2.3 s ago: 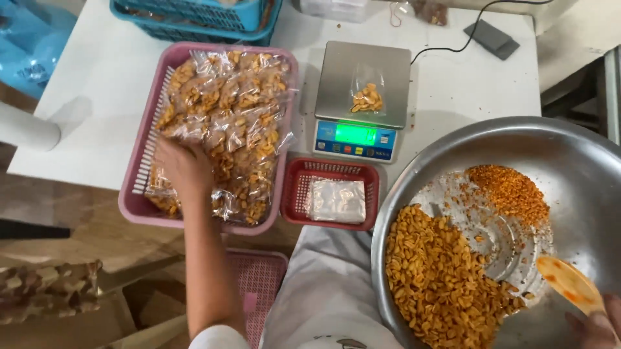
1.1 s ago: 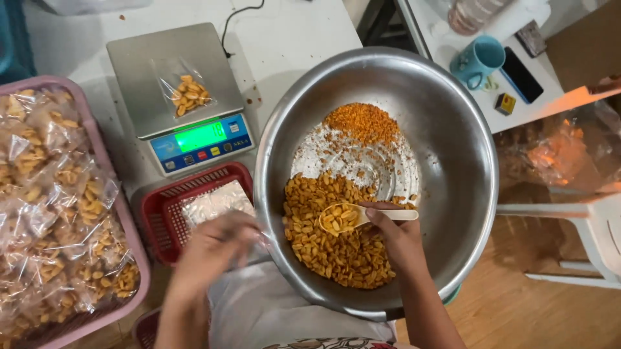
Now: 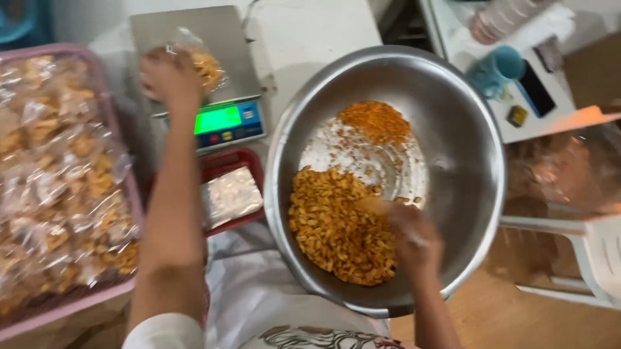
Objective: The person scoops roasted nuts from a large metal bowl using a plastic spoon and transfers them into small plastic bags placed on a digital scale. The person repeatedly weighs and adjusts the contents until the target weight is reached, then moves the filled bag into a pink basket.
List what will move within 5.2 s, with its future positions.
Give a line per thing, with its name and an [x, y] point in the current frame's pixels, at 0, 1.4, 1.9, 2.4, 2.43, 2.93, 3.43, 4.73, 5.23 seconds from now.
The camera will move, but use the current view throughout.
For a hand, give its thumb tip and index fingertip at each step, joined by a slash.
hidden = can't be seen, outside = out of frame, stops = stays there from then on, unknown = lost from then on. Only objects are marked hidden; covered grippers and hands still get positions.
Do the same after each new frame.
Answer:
cream plastic spoon: [392, 219] [368, 228] [379, 217] [406, 215] [406, 215] [446, 223] [453, 226] [375, 228] [395, 219]
small clear bag of nuts: [201, 66] [210, 78] [208, 73] [208, 73] [208, 73] [208, 73] outside hidden hidden
small clear bag of nuts: [163, 76] hidden [208, 113] [328, 228] [328, 228] [259, 109] [207, 72] stops
small clear bag of nuts: hidden hidden hidden hidden hidden hidden hidden [197, 188] [330, 261]
left hand: [179, 51]/[162, 50] [199, 69]/[187, 62] [181, 101]/[147, 84] [331, 246]/[342, 198] [331, 247]/[343, 201] [245, 93]/[251, 93] [31, 71]/[12, 54] [201, 191]/[191, 184] [334, 253]/[344, 250]
right hand: [399, 223]/[394, 214] [373, 227]/[372, 221] [391, 214]/[385, 208] [414, 212]/[412, 198] [416, 213]/[413, 199] [459, 220]/[458, 207] [461, 221]/[456, 211] [380, 228]/[380, 220] [403, 218]/[397, 212]

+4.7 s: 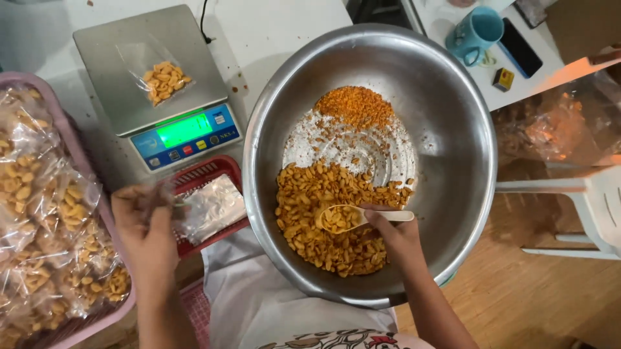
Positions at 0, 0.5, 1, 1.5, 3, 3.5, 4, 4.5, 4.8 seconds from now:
cream plastic spoon: [359, 217] [373, 208] [348, 217] [391, 214] [387, 213] [379, 206] [350, 203] [387, 215] [425, 198]
small clear bag of nuts: [159, 78] [159, 78] [159, 78] [159, 78] [313, 265] [130, 62] [158, 92] [158, 92] [192, 125]
small clear bag of nuts: [167, 202] [313, 258] [296, 222] [327, 238] [153, 93] [153, 93] [211, 172] [318, 255] [182, 94]
left hand: [170, 206]/[157, 200] [316, 250]/[325, 247] [309, 245]/[310, 216] [329, 228]/[338, 205] [317, 251]/[327, 233] [114, 53]/[102, 56] [179, 162]/[190, 155] [321, 243]/[335, 225] [181, 91]/[175, 82]
right hand: [364, 216]/[364, 208] [381, 206]/[374, 201] [355, 212]/[350, 202] [404, 222]/[405, 208] [400, 212]/[395, 195] [384, 206]/[381, 199] [358, 198]/[353, 190] [397, 219]/[396, 203] [440, 209]/[436, 186]

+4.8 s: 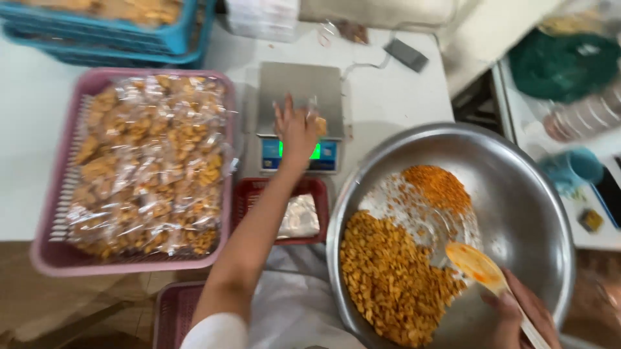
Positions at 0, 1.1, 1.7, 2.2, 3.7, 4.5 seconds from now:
cream plastic spoon: [493, 280] [431, 254] [443, 269] [440, 272] [507, 285] [415, 292]
small clear bag of nuts: [322, 145] [394, 291] [315, 126] hidden [177, 130] hidden
small clear bag of nuts: [310, 122] [304, 107] [304, 107] [316, 121] [292, 107] [292, 107]
left hand: [311, 120]/[308, 112] [398, 272]/[413, 266] [313, 129]/[314, 125] [298, 115]/[300, 119] [180, 133]/[162, 130] [277, 200]/[269, 195]
right hand: [508, 294]/[506, 274] [438, 257]/[437, 244] [453, 267]/[448, 262] [454, 271]/[450, 263] [517, 291]/[520, 278] [422, 291]/[420, 285]

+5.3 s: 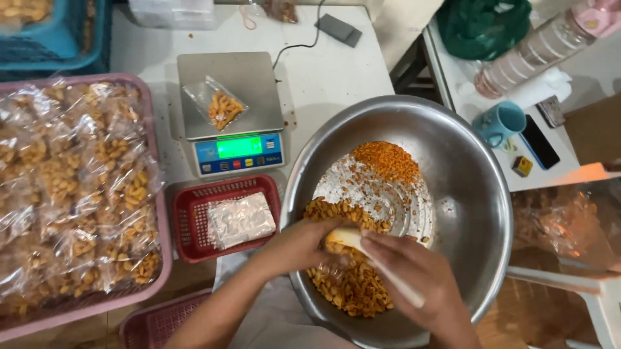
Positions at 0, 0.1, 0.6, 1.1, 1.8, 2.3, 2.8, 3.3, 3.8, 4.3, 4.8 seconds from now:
cream plastic spoon: [369, 257] [388, 248] [467, 238] [438, 257] [388, 291] [381, 257] [372, 258] [428, 236] [365, 242] [367, 253] [434, 241]
small clear bag of nuts: [218, 106] [218, 106] [218, 106] outside hidden hidden hidden hidden hidden hidden hidden
small clear bag of nuts: [336, 257] [341, 238] [195, 113] [217, 108] [217, 108] [217, 108] [217, 108] [217, 108] [251, 100] [292, 269] [296, 169]
small clear bag of nuts: hidden hidden hidden hidden [230, 203] [252, 237] [329, 263] [218, 104] [220, 104] stops
left hand: [344, 259]/[357, 230] [351, 246]/[363, 217] [207, 87]/[207, 85] [31, 138]/[5, 133] [231, 210]/[220, 205] [264, 218]/[265, 219] [338, 266]/[349, 236] [230, 122]/[218, 109] [219, 90]/[200, 99] [291, 291]/[311, 247] [280, 163]/[283, 166]
right hand: [374, 264]/[367, 243] [406, 267]/[404, 247] [469, 250]/[480, 229] unknown

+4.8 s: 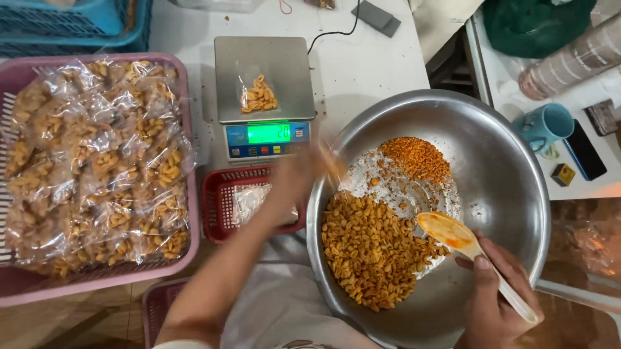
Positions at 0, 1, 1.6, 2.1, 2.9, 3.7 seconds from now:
cream plastic spoon: [470, 250] [423, 235] [422, 245] [446, 243] [426, 255] [405, 244]
small clear bag of nuts: [328, 163] [259, 88] [259, 88] [114, 164] hidden hidden
small clear bag of nuts: [257, 92] [380, 266] [287, 110] [268, 92] stops
small clear plastic bag: hidden hidden hidden hidden [257, 193] [347, 259]
left hand: [310, 155]/[313, 159] [384, 243]/[392, 246] [279, 110]/[270, 92] [135, 137]/[112, 138] [261, 200]/[252, 187] [346, 262]/[352, 264]
right hand: [480, 256]/[485, 243] [427, 239]/[426, 229] [432, 245]/[425, 237] [462, 240]/[454, 233] [424, 267]/[426, 259] [417, 244]/[410, 237]

